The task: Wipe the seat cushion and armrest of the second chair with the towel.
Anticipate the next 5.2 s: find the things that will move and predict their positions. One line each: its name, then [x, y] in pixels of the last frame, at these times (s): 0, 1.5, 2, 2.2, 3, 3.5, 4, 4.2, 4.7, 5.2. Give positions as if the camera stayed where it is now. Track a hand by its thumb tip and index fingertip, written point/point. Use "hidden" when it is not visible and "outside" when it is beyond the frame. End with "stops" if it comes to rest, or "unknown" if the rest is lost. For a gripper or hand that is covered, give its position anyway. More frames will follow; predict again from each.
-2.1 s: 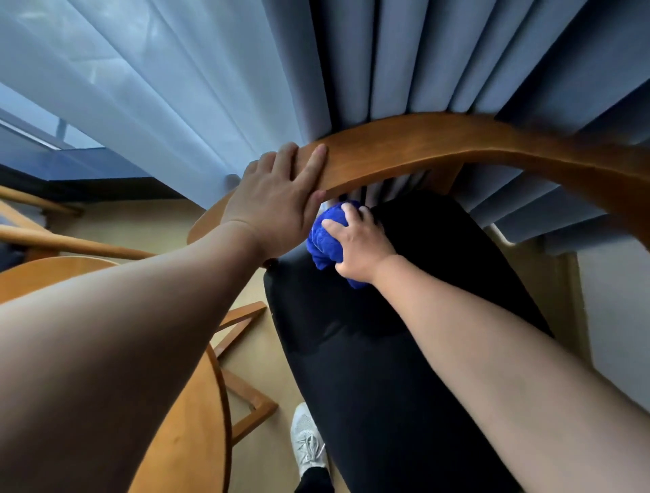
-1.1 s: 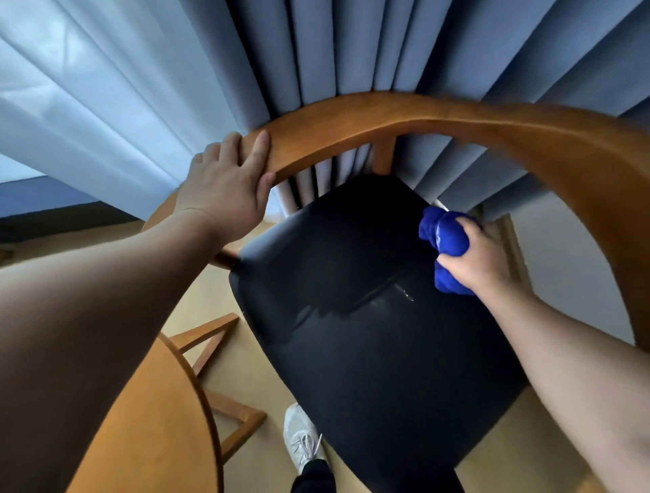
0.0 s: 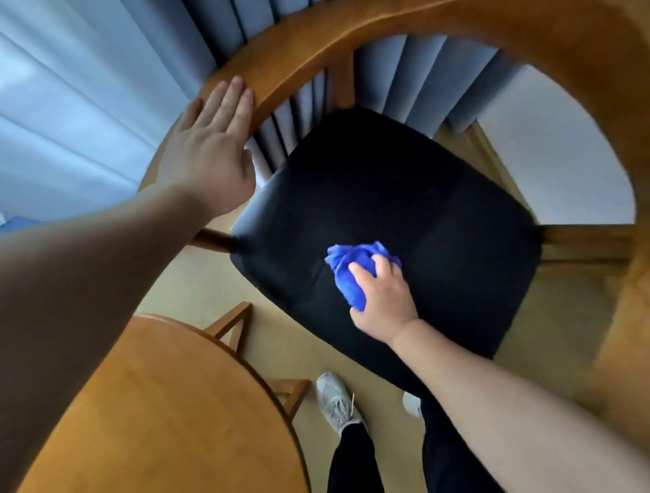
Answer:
blue towel: [355, 268] [364, 311] [370, 342] [386, 357] [402, 326] [487, 362] [406, 291] [417, 297] [523, 340] [420, 253]
left hand: [247, 151]/[244, 89] [253, 161]/[250, 92] [301, 273]/[319, 237] [306, 296]/[320, 260] [331, 335]/[359, 292] [331, 335]/[360, 294] [334, 299]/[355, 260] [334, 303]/[353, 261] [339, 309]/[354, 263] [341, 311]/[353, 263]
right hand: [356, 314]/[354, 275] [370, 355]/[361, 314] [367, 384]/[367, 346] [386, 393]/[385, 357] [407, 370]/[397, 332] [479, 380]/[495, 344] [402, 325]/[399, 284] [424, 326]/[416, 289] [513, 345]/[543, 326] [418, 281]/[419, 241]

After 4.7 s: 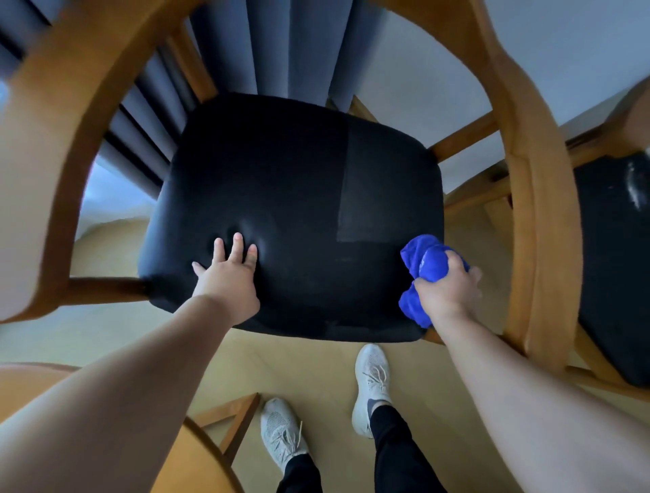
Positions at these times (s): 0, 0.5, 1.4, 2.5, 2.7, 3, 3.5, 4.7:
blue towel: [428, 272] [315, 214] [364, 185] [376, 150] [320, 128] [358, 139] [375, 195] [276, 293]
left hand: [245, 293]/[251, 242] [248, 295]/[250, 242] [246, 291]/[252, 241] [248, 291]/[250, 242] [247, 291]/[249, 242] [247, 291]/[249, 242] [237, 296]/[245, 249] [147, 428]/[160, 378]
right hand: [420, 279]/[440, 254] [320, 242]/[311, 202] [364, 204]/[370, 163] [378, 170]/[386, 130] [327, 152]/[323, 108] [363, 155]/[365, 117] [369, 213]/[381, 178] [300, 316]/[270, 290]

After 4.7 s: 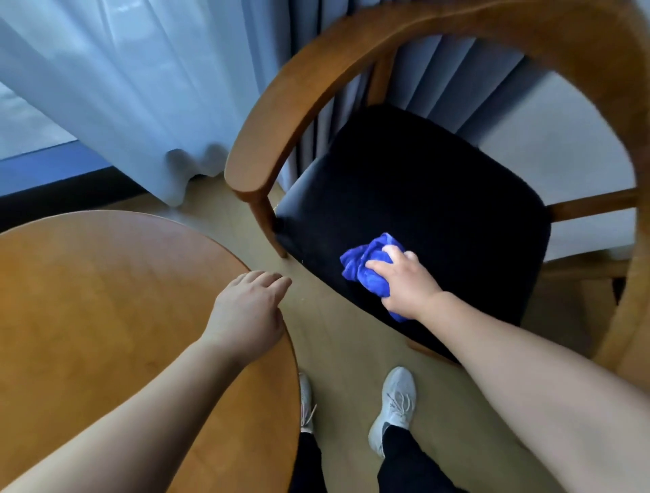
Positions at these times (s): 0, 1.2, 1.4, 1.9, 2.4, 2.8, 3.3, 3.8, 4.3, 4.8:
blue towel: [372, 269] [341, 147] [248, 114] [242, 142] [294, 78] [341, 46] [450, 4] outside outside [635, 16]
left hand: [269, 311]/[286, 283] [209, 361]/[218, 296] [194, 349]/[200, 291] [259, 274]/[255, 233] [290, 212]/[287, 183] [321, 184]/[318, 161] [377, 135]/[372, 110] [443, 98]/[434, 72] [486, 101]/[479, 75] [507, 139]/[502, 115]
right hand: [385, 295]/[367, 265] [375, 187]/[315, 117] [285, 150]/[224, 95] [278, 169]/[219, 133] [326, 106]/[276, 73] [371, 75]/[326, 37] [464, 34]/outside [539, 2]/outside [604, 15]/outside [624, 54]/outside

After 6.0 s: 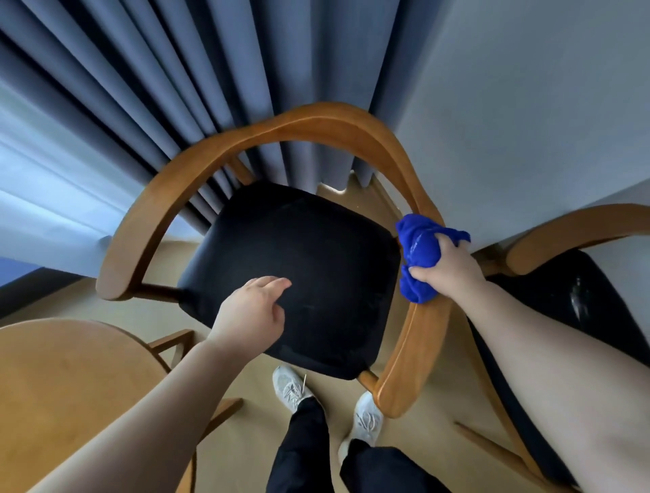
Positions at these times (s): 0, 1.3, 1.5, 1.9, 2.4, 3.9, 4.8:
blue towel: [424, 251] [358, 414] [332, 407] [324, 324] [354, 193] [357, 152] [325, 143]
left hand: [271, 301]/[286, 277] [252, 451]/[268, 392] [297, 463]/[301, 363] [307, 329]/[302, 287] [200, 203]/[203, 165] [196, 203]/[202, 159] [191, 200]/[201, 155]
right hand: [404, 270]/[430, 243] [358, 450]/[382, 362] [329, 456]/[350, 350] [320, 357]/[312, 282] [344, 201]/[388, 187] [346, 118]/[387, 164] [328, 126]/[355, 138]

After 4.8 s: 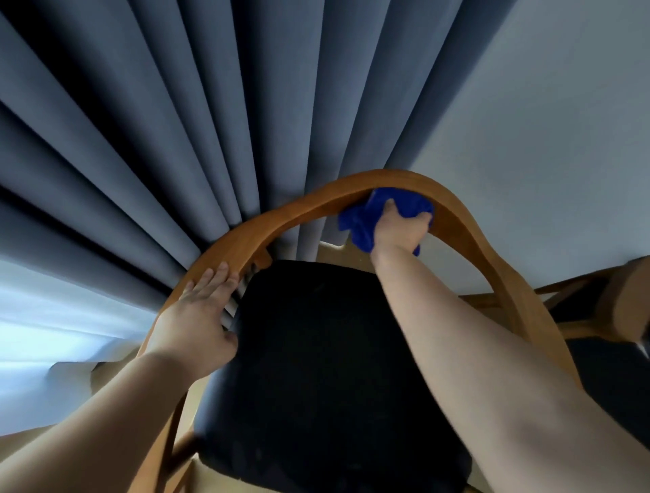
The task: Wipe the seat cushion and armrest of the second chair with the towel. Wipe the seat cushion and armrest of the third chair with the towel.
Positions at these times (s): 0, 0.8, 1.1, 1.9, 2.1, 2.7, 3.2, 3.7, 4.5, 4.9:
blue towel: [382, 217] [494, 251] outside hidden hidden outside outside outside [624, 349] [600, 335]
left hand: [232, 325]/[237, 259] [281, 309]/[293, 253] [585, 359]/[642, 181] unknown
right hand: [389, 199]/[416, 207] [497, 234]/[529, 216] outside unknown

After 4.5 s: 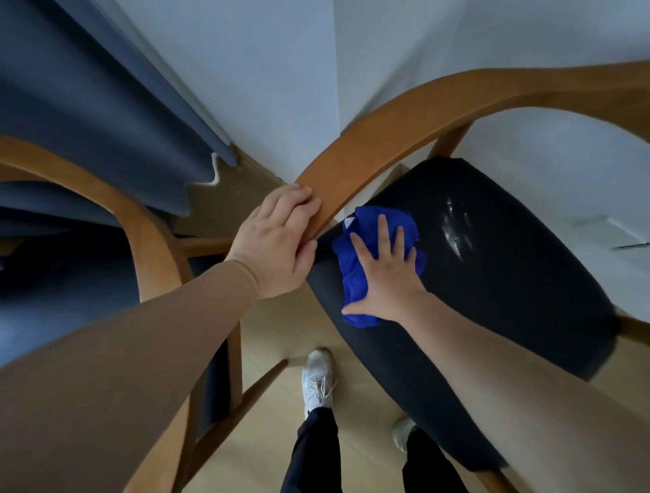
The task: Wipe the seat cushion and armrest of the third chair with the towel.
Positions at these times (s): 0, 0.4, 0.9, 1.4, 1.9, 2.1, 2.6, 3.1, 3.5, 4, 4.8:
blue towel: [376, 259] [375, 242] [340, 274] [351, 255] [404, 200] [388, 234] [359, 288] [457, 227] [516, 203] [409, 201] [525, 213]
left hand: [312, 240]/[310, 203] [311, 225]/[316, 186] [303, 221]/[315, 188] [305, 223]/[315, 189] [305, 223]/[315, 189] [306, 224]/[315, 187] [304, 223]/[313, 188] [306, 224]/[314, 190] [309, 225]/[315, 192] [385, 181]/[412, 134] [381, 189]/[398, 147]
right hand: [342, 309]/[357, 232] [354, 277]/[361, 214] [327, 310]/[319, 275] [361, 278]/[340, 264] [390, 221]/[390, 192] [367, 270]/[369, 239] [371, 320]/[343, 296] [482, 276]/[456, 245] [514, 232]/[506, 214] [403, 235]/[386, 203] [523, 232]/[524, 212]

